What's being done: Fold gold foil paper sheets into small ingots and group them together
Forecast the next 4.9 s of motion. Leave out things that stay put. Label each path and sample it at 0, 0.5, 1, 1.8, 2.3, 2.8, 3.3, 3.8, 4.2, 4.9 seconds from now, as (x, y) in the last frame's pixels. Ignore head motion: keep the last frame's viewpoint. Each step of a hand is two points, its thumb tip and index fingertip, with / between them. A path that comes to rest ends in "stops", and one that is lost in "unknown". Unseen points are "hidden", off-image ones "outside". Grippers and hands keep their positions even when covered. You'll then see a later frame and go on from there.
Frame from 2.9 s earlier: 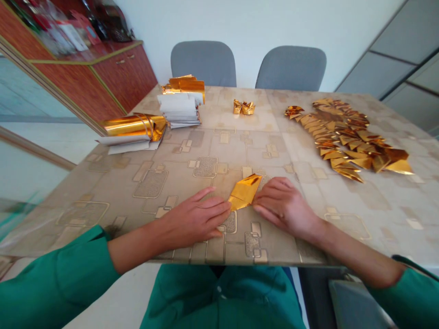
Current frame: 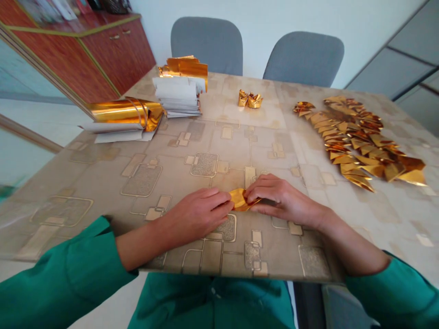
left hand: (229, 216)/(232, 211) (229, 213)/(237, 200) (232, 218)/(237, 200) (232, 216)/(238, 203) (232, 216)/(237, 202) (232, 217)/(236, 204) (220, 203)/(224, 201) (216, 206)/(230, 201) (216, 212)/(232, 207) (215, 213)/(235, 202)
right hand: (251, 209)/(250, 208) (244, 191)/(249, 194) (243, 192)/(249, 193) (245, 187)/(248, 191) (246, 187)/(249, 191) (245, 187)/(249, 190) (244, 187)/(248, 191) (242, 187)/(247, 189) (241, 186)/(245, 189) (238, 189)/(242, 188)

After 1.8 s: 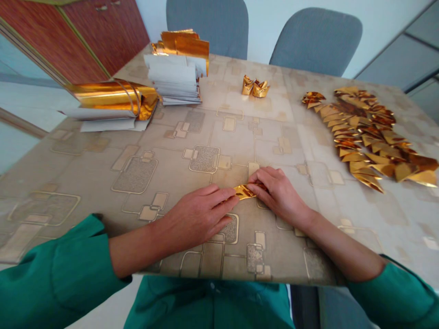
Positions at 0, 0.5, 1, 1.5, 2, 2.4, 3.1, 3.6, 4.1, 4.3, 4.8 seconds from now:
left hand: (234, 217)/(241, 202) (235, 217)/(239, 201) (235, 217)/(239, 203) (221, 202)/(226, 200) (218, 206)/(233, 200) (217, 212)/(234, 206) (216, 212)/(237, 201) (217, 214)/(237, 202) (220, 216)/(240, 203) (220, 214)/(240, 201) (217, 220)/(235, 207)
right hand: (248, 185)/(252, 189) (249, 184)/(252, 188) (248, 184)/(252, 188) (248, 185)/(252, 188) (246, 185)/(250, 187) (244, 184)/(249, 186) (241, 187)/(244, 185) (241, 184)/(246, 184) (243, 186)/(249, 189) (245, 187)/(250, 189) (243, 194)/(250, 189)

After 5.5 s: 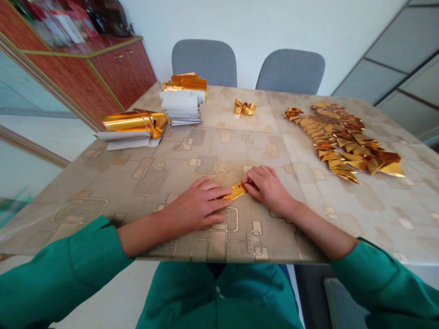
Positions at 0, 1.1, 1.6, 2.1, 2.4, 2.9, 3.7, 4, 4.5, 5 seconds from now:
folded gold foil paper: (237, 190) (237, 179) (236, 179) (237, 184) (239, 177) (242, 174) (234, 189) (234, 188) (226, 188) (229, 188)
left hand: (227, 213)/(232, 205) (234, 182)/(232, 182) (234, 185)/(230, 184) (236, 183)/(232, 187) (239, 176)/(233, 182) (241, 174)/(234, 179) (232, 187)/(230, 187) (228, 196)/(233, 193) (205, 200)/(215, 194) (219, 197)/(224, 196)
right hand: (246, 182)/(246, 186) (243, 180)/(246, 183) (243, 180)/(245, 183) (252, 170)/(252, 176) (250, 173)/(250, 183) (247, 181)/(242, 176) (240, 191)/(241, 194) stops

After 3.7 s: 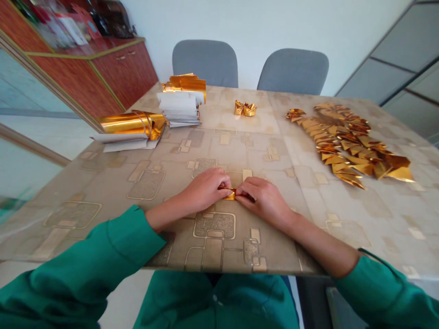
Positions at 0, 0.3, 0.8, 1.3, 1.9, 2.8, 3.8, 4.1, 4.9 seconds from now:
folded gold foil paper: (232, 194) (232, 193) (224, 193) (227, 193) (237, 182) (231, 177) (230, 183) (230, 182) (228, 179)
left hand: (230, 191)/(228, 191) (225, 202)/(231, 198) (202, 206)/(212, 199) (216, 202)/(222, 201) (231, 180)/(228, 182) (234, 178)/(238, 179) (232, 182)/(225, 175) (230, 181)/(225, 176) (235, 188)/(234, 182)
right hand: (238, 196)/(239, 199) (237, 196)/(240, 197) (236, 196)/(238, 196) (238, 196)/(237, 196) (245, 182)/(245, 187) (247, 185)/(240, 186) (242, 195)/(233, 192) (240, 193)/(234, 192) (238, 189)/(242, 191)

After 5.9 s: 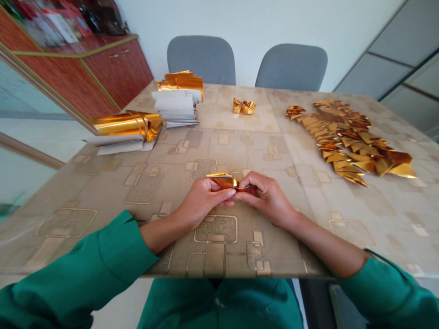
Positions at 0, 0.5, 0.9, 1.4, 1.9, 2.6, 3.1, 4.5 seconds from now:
folded gold foil paper: (231, 183) (233, 181) (234, 182) (229, 179) (230, 181) (230, 181) (229, 179) (237, 175)
left hand: (239, 193)/(237, 189) (238, 189)/(240, 187) (239, 192)/(242, 188) (233, 184)/(232, 178) (236, 188)/(234, 183) (232, 184)/(232, 182) (233, 186)/(230, 179) (232, 184)/(238, 180)
right hand: (234, 195)/(242, 195) (241, 189)/(247, 193) (236, 192)/(246, 195) (239, 188)/(247, 188) (241, 188)/(250, 193) (242, 187)/(248, 195) (238, 194)/(243, 197) (243, 183)/(247, 196)

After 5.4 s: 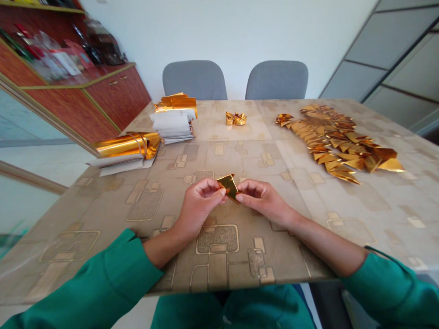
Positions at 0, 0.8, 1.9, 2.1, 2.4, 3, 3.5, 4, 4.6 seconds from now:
folded gold foil paper: (230, 186) (233, 193) (228, 190) (228, 188) (233, 195) (231, 191) (234, 198) (232, 192) (233, 196)
left hand: (229, 191)/(222, 192) (232, 195)/(222, 194) (235, 198)/(221, 199) (235, 198)/(222, 200) (239, 206)/(230, 207) (238, 201)/(224, 203) (242, 211)/(232, 210) (239, 202)/(227, 204) (239, 208)/(231, 205)
right hand: (237, 195)/(236, 193) (243, 187)/(245, 198) (240, 196)/(239, 196) (240, 195)/(242, 195) (236, 201)/(242, 203) (239, 198)/(243, 199) (238, 202)/(243, 205) (239, 198)/(242, 202) (236, 203)/(241, 206)

